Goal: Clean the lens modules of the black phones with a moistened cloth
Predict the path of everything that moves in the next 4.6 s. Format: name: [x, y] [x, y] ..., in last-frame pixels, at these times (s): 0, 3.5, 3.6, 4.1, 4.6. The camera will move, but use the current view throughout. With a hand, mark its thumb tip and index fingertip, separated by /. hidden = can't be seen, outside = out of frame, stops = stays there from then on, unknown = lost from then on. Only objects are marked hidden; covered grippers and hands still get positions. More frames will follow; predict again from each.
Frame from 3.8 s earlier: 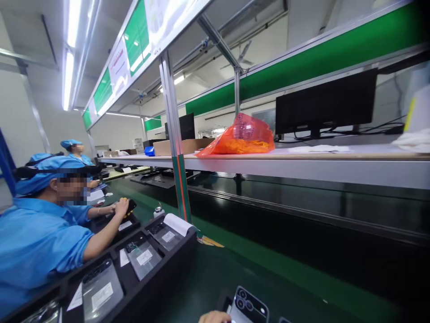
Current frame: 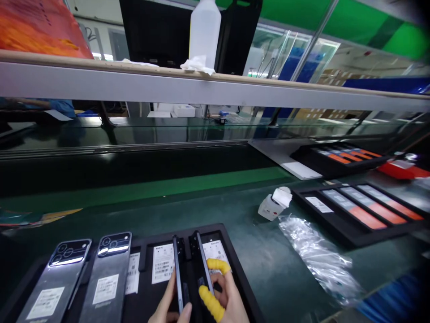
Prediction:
black phone with white label: hidden [169, 277] [166, 270] [205, 255] [205, 255]
black phone with white label: [204, 267] [222, 271] [219, 265] [208, 268] [241, 251]
black foam phone tray: [144, 285] [144, 285] [144, 285] [144, 285] [183, 291]
right hand: [206, 284]/[209, 267] [227, 267]/[224, 249] [225, 261]/[222, 246] [223, 261]/[229, 241] [261, 248]/[264, 246]

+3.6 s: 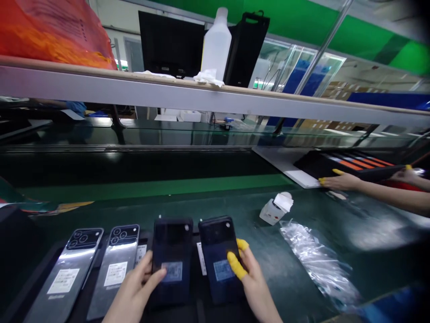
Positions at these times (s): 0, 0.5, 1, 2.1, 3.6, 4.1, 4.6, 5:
black phone with white label: [171, 261] [207, 250] stops
black phone with white label: [221, 259] [210, 263] [241, 249] stops
black foam phone tray: [144, 283] [144, 283] [185, 284] stops
clear protective film: hidden hidden hidden [160, 276] [160, 273] [127, 176] hidden hidden
left hand: [164, 267]/[161, 257] [131, 254]/[130, 239] outside/[83, 298] outside [145, 316]/outside [121, 180]/[117, 183] [184, 284]/[215, 280] [199, 278]/[208, 286]
right hand: [227, 255]/[224, 243] [224, 257]/[230, 240] [261, 249]/[264, 248] outside unknown

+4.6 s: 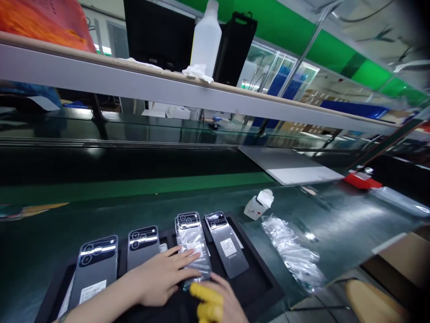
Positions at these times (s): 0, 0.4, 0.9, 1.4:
clear protective film: [193, 251] [196, 251] [172, 153] hidden
left hand: [170, 287]/[201, 279] [186, 278]/[194, 285] [177, 164]/[175, 164] [220, 270]/[237, 268]
right hand: [210, 314]/[202, 298] [210, 322]/[205, 310] [192, 319]/[197, 304] [265, 311]/[255, 296]

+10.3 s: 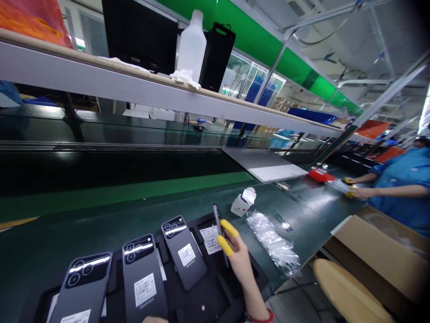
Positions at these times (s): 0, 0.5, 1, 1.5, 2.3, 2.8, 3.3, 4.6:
black phone with white label: [221, 235] [219, 245] stops
small white cleaning cloth: [249, 195] [249, 195] [236, 197] [89, 270] [85, 284] [99, 277] [101, 289] [104, 308]
right hand: [219, 240]/[221, 225] [228, 223]/[230, 211] [234, 198]/[233, 199] [107, 266]/[101, 264] [111, 284]/[99, 283] [122, 274]/[109, 267] [136, 269]/[117, 292] [121, 296]/[108, 319]

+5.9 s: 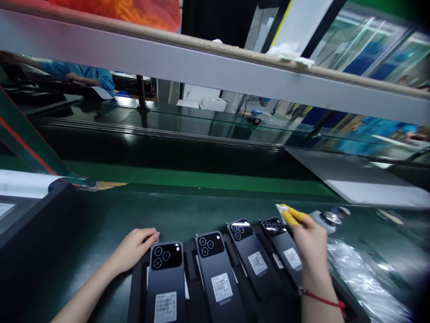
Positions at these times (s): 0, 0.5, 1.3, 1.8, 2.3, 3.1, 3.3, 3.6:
small white cleaning cloth: [282, 212] [323, 261] [333, 210] [309, 201] [194, 251] [177, 260] [166, 268] [189, 257]
left hand: [160, 232]/[152, 248] [156, 225]/[151, 237] [157, 218]/[153, 226] [169, 218]/[169, 234] [175, 229]/[171, 246] [174, 231]/[165, 246] stops
right hand: [282, 215]/[283, 212] [333, 271]/[324, 260] [340, 217]/[333, 215] [315, 210]/[310, 206] [194, 254]/[189, 250] [199, 266]/[178, 264] [191, 267]/[167, 265] [206, 250]/[185, 253]

